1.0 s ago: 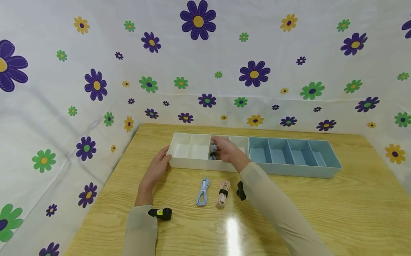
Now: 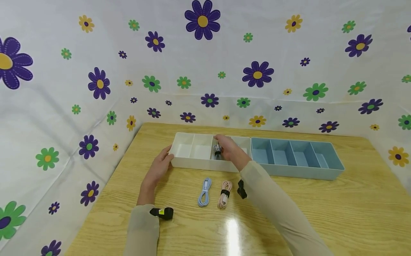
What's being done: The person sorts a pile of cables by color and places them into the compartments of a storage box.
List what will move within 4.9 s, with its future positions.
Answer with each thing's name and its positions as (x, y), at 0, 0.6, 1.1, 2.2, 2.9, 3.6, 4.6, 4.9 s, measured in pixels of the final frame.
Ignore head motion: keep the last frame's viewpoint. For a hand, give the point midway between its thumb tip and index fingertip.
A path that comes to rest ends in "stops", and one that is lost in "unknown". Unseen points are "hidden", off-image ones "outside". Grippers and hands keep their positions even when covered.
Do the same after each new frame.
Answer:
right hand: (207, 138) (211, 134) (216, 131) (237, 141) (244, 146) (242, 153) (228, 161) (224, 164)

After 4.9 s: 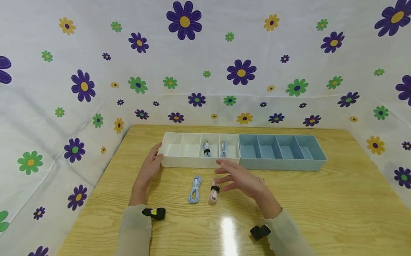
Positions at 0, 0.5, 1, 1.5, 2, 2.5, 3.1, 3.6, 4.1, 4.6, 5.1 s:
right hand: (211, 161) (201, 164) (193, 167) (189, 172) (188, 177) (185, 180) (184, 181) stops

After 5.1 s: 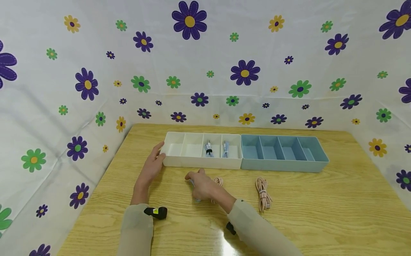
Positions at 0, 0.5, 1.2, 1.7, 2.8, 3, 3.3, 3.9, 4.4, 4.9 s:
coiled light blue cable: (194, 190) (195, 187) (194, 179) (197, 168) (195, 151) (195, 148) (195, 146) (189, 144) (189, 149) (189, 149)
right hand: (186, 183) (187, 180) (186, 162) (195, 149) (194, 134) (194, 132) (193, 130) (190, 127) (185, 131) (185, 131)

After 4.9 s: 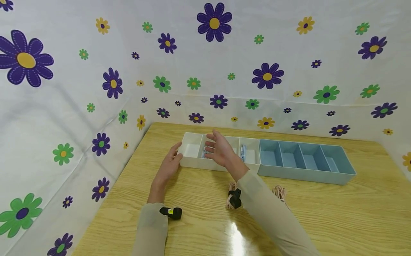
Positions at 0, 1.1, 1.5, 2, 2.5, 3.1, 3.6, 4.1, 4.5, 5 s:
right hand: (203, 133) (213, 133) (224, 134) (250, 140) (270, 144) (280, 143) (279, 145) (276, 153) (272, 167) (270, 184)

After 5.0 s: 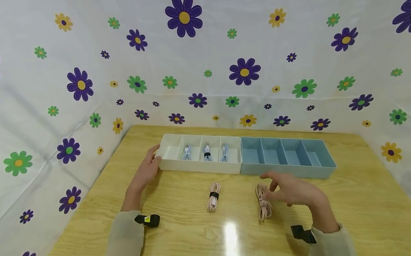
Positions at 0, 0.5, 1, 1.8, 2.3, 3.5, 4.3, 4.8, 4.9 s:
large coiled pink cable: (263, 202) (263, 202) (263, 200) (266, 199) (264, 191) (269, 156) (260, 147) (250, 146) (249, 146)
right hand: (250, 183) (249, 187) (246, 191) (252, 191) (253, 182) (264, 151) (254, 140) (244, 140) (243, 140)

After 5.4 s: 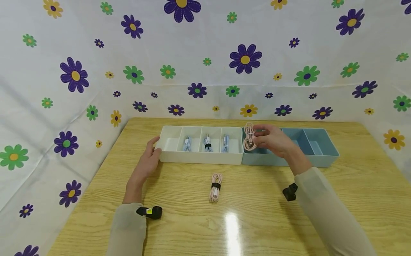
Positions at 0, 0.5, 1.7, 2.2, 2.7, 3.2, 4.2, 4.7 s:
right hand: (243, 132) (245, 132) (239, 137) (239, 138) (238, 141) (237, 143) (239, 141) (244, 136)

